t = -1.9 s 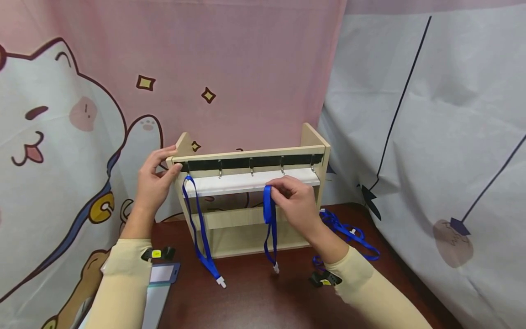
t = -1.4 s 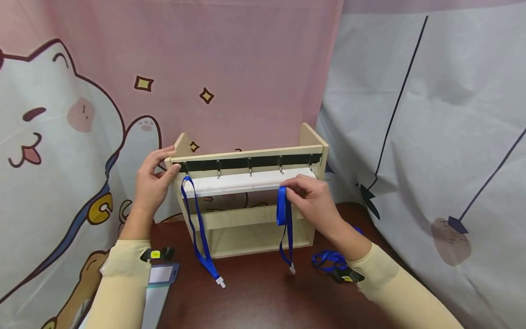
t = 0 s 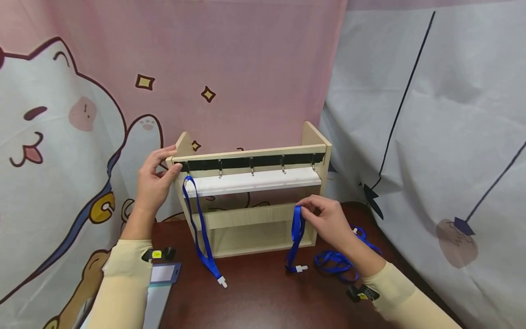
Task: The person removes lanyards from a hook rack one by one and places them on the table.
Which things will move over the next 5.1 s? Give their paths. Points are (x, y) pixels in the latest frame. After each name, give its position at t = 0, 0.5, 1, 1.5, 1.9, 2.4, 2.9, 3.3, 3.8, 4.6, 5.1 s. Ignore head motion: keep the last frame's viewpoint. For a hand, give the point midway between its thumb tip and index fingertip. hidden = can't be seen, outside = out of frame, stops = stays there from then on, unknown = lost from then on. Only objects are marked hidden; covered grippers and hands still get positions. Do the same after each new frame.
blue lanyard with white clip: (297, 238) (297, 253) (291, 261) (291, 261) (290, 260) (288, 264) (286, 265) (279, 269) stops
blue lanyard with white clip: (200, 232) (200, 232) (200, 232) (200, 232) (200, 232) (200, 232) (200, 232) (200, 232) (200, 232) (199, 222) (194, 219)
right hand: (305, 208) (306, 222) (306, 236) (303, 243) (301, 247) (296, 254) (295, 256) (292, 251) (258, 237) (202, 217) (194, 214)

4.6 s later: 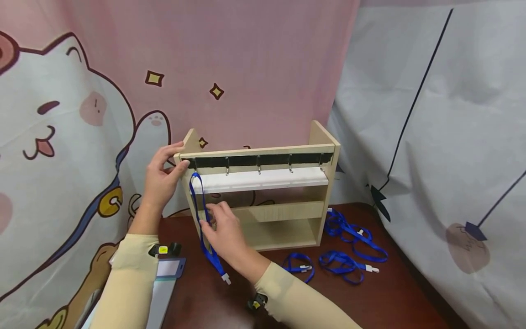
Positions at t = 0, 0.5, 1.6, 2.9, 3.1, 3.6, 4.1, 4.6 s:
blue lanyard with white clip: (205, 219) (200, 216) (202, 214) (210, 220) (211, 222) (224, 223) (243, 230) (246, 245)
right hand: (208, 214) (200, 211) (203, 211) (212, 204) (214, 207) (229, 215) (248, 222) (253, 244)

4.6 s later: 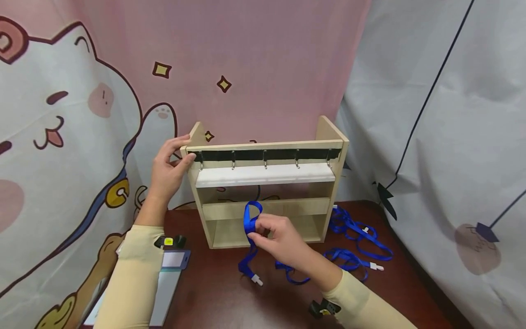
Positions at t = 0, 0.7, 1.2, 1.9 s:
blue lanyard with white clip: (251, 240) (249, 264) (250, 272) (249, 273)
right hand: (258, 239) (260, 267) (263, 275) (262, 278)

